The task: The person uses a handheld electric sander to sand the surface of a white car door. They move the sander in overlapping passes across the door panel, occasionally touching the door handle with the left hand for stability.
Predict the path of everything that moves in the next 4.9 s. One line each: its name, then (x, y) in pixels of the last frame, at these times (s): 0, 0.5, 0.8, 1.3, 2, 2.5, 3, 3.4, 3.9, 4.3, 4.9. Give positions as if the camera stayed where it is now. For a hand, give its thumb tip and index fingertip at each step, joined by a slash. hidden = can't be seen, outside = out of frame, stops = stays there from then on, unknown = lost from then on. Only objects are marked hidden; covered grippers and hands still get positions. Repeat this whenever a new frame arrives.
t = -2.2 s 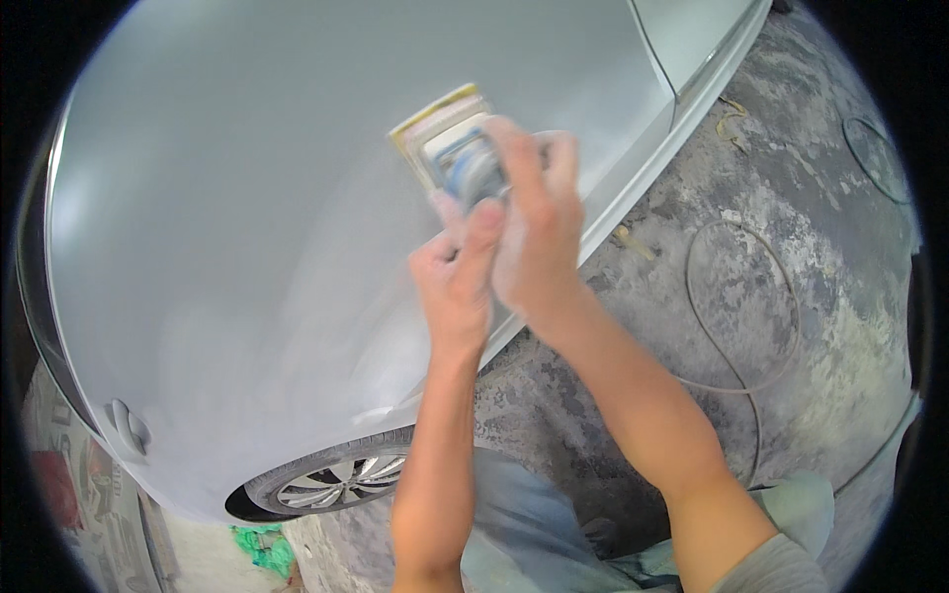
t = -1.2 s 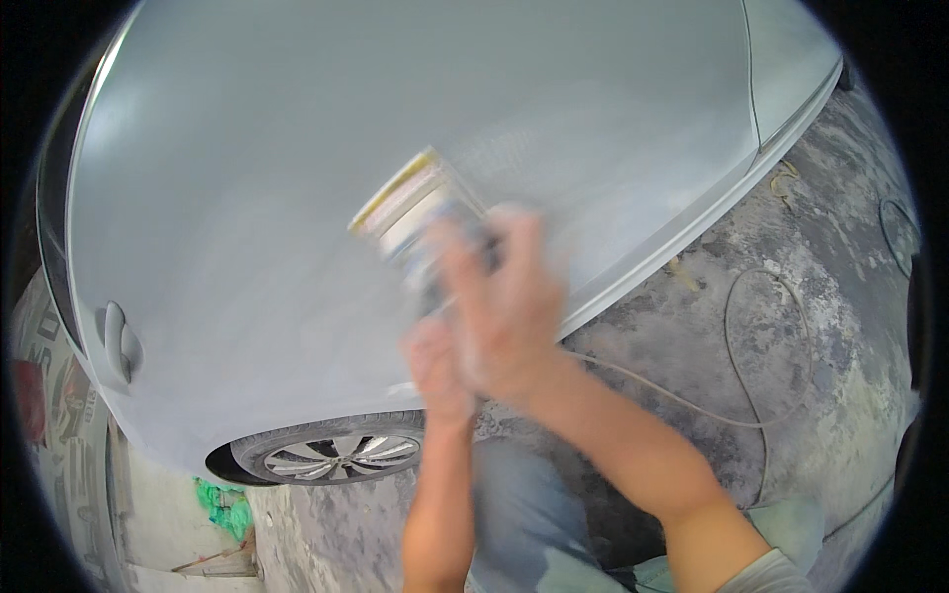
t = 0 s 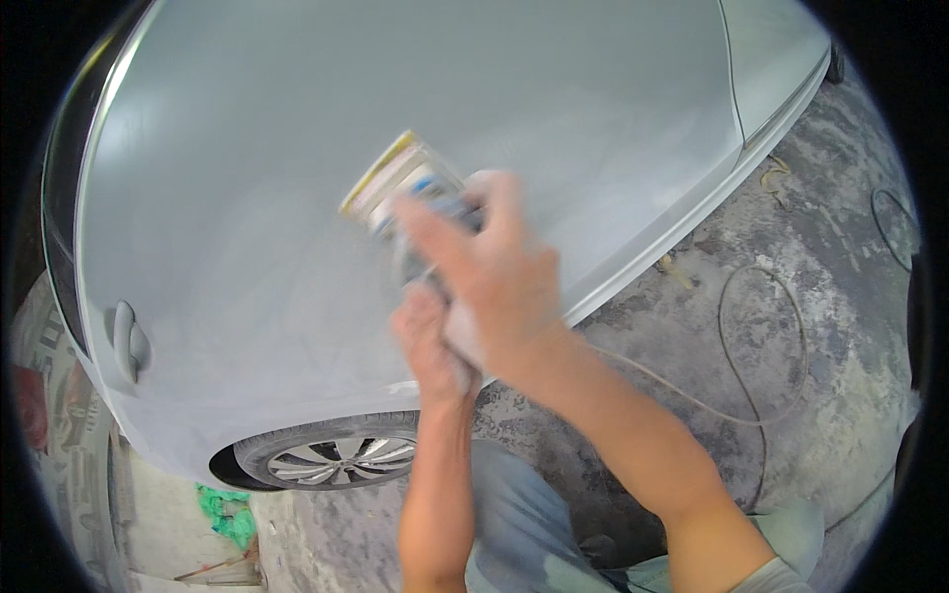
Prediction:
handheld sander with rectangular yellow pad: (423, 200) (334, 306) (401, 239) (521, 147) (496, 159) (391, 277) (421, 239) (413, 258) (449, 212) (307, 351) (442, 206)
left hand: (408, 281)/(431, 253) (338, 387)/(347, 342) (382, 326)/(399, 282) (506, 213)/(532, 211) (475, 242)/(496, 230) (405, 329)/(431, 292) (439, 325)/(432, 309) (432, 330)/(434, 314) (450, 305)/(461, 299) (356, 383)/(364, 383) (488, 288)/(504, 313)
right hand: (426, 277)/(404, 209) (349, 361)/(314, 322) (403, 299)/(383, 246) (523, 206)/(538, 137) (508, 216)/(520, 145) (391, 332)/(361, 275) (432, 305)/(424, 238) (417, 324)/(390, 269) (452, 284)/(447, 215) (327, 387)/(284, 351) (431, 263)/(408, 175)

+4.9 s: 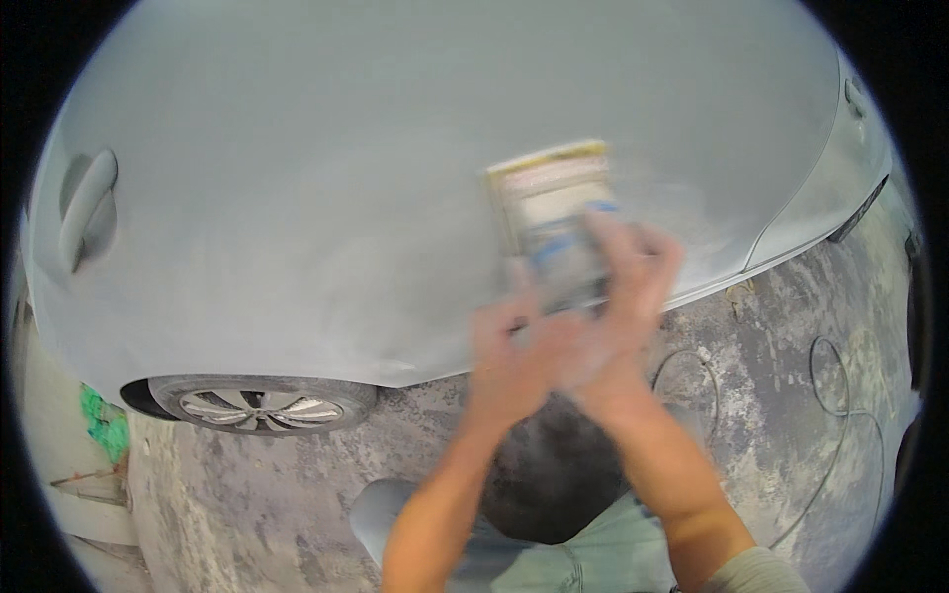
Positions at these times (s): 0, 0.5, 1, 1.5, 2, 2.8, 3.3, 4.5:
handheld sander with rectangular yellow pad: (559, 230) (436, 257) (372, 292) (542, 226) (624, 202) (696, 192) (309, 242) (280, 212)
left hand: (552, 315)/(543, 337) (446, 344)/(435, 313) (440, 349)/(406, 329) (558, 315)/(537, 336) (251, 300)/(232, 272) (456, 267)/(388, 200) (323, 359)/(375, 310) (279, 318)/(337, 276)
right hand: (533, 278)/(593, 207) (431, 330)/(420, 260) (336, 359)/(310, 298) (513, 269)/(562, 196) (578, 222)/(652, 173) (665, 193)/(727, 169) (315, 309)/(268, 252) (298, 308)/(305, 212)

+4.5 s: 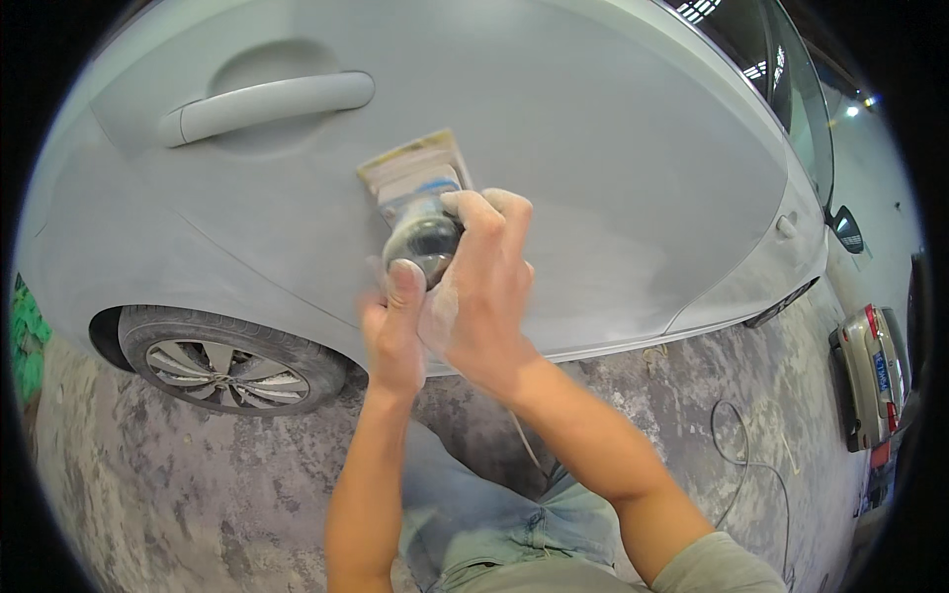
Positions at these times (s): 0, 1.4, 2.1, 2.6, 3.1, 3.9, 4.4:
handheld sander with rectangular yellow pad: (421, 208) (341, 181) (328, 197) (386, 200) (403, 181) (418, 192) (432, 286)
left hand: (396, 284)/(433, 268) (275, 232)/(331, 228) (277, 262)/(324, 248) (348, 265)/(378, 273) (355, 242)/(396, 255) (366, 246)/(404, 258) (416, 331)/(421, 340)
right hand: (402, 281)/(458, 220) (298, 253)/(319, 176) (295, 275)/(303, 204) (356, 273)/(371, 206) (367, 255)/(389, 178) (384, 256)/(400, 174) (406, 333)/(417, 277)

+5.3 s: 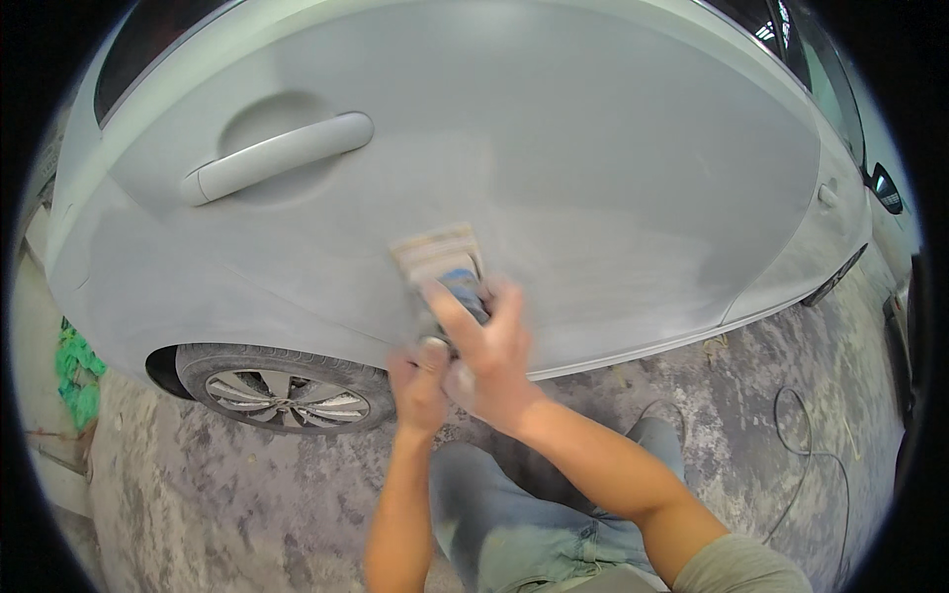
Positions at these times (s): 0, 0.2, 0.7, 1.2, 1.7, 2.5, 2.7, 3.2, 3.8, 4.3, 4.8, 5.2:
handheld sander with rectangular yellow pad: (449, 282) (390, 245) (376, 258) (349, 262) (379, 243) (353, 247) (491, 311) (450, 308) (540, 296) (463, 309) (663, 279) (615, 261)
left hand: (426, 344)/(447, 346) (350, 327)/(394, 286) (347, 332)/(386, 286) (323, 336)/(367, 283) (381, 307)/(417, 283) (342, 320)/(380, 293) (493, 352)/(493, 376) (440, 361)/(450, 350) (536, 344)/(523, 337) (440, 357)/(450, 336) (659, 320)/(628, 344) (580, 316)/(566, 311)
right hand: (429, 340)/(427, 292) (377, 326)/(364, 268) (367, 325)/(353, 270) (343, 327)/(319, 270) (377, 310)/(358, 247) (364, 316)/(343, 263) (462, 349)/(479, 297) (437, 357)/(434, 310) (523, 336)/(559, 289) (461, 355)/(468, 312) (646, 299)/(688, 274) (611, 299)/(654, 263)

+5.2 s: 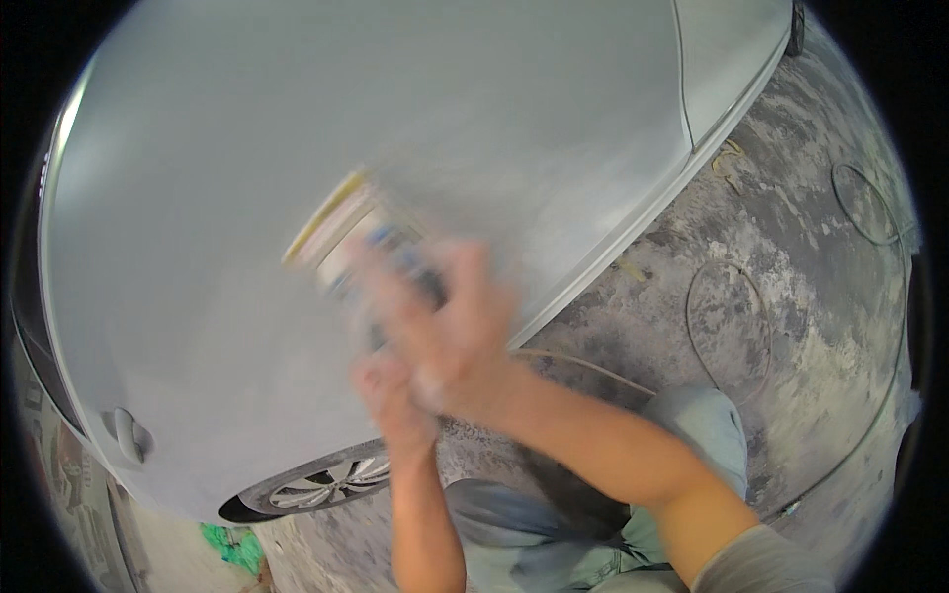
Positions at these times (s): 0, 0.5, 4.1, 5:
handheld sander with rectangular yellow pad: (374, 255) (422, 259) (387, 231) (293, 361)
left hand: (391, 346)/(400, 332) (430, 343)/(446, 320) (154, 358)/(130, 370) (125, 375)/(131, 395)
right hand: (385, 317)/(363, 247) (426, 315)/(403, 266) (378, 264)/(388, 195) (312, 394)/(268, 369)

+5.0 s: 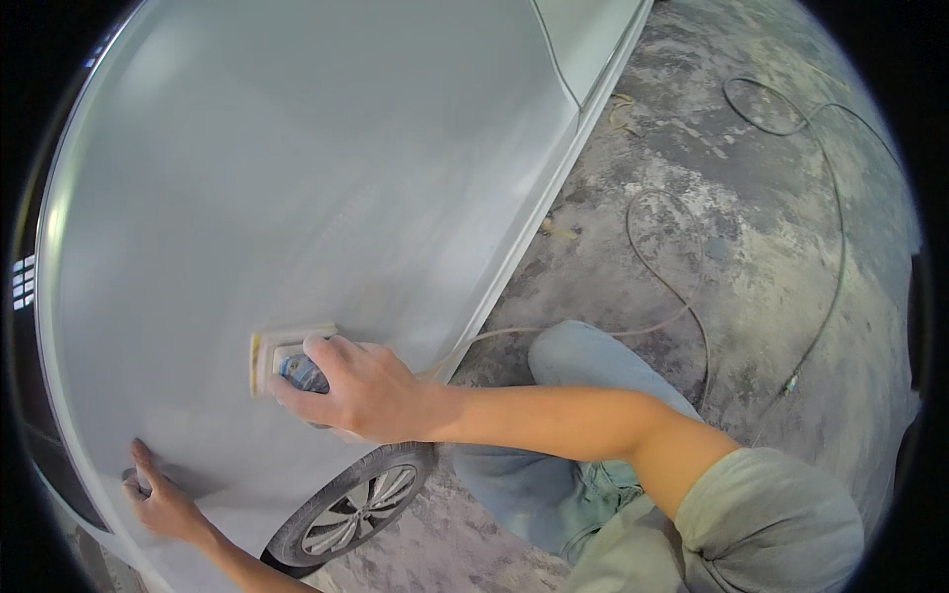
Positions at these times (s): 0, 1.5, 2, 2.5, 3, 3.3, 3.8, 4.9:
handheld sander with rectangular yellow pad: (297, 365) (324, 212) (237, 412) (249, 371) (301, 223) (261, 340) (326, 203) (252, 288)
left hand: (135, 440)/(143, 465) (158, 422)/(137, 443) (150, 427)/(140, 447) (157, 422)/(147, 445) (153, 419)/(147, 446) (153, 424)/(145, 452) (147, 429)/(155, 468) (145, 434)/(159, 476)
right hand: (319, 395)/(277, 371) (313, 261)/(311, 194) (289, 438)/(214, 440) (284, 376)/(212, 374) (316, 245)/(273, 194) (295, 357)/(232, 333) (332, 244)/(308, 184) (290, 325)/(238, 292)

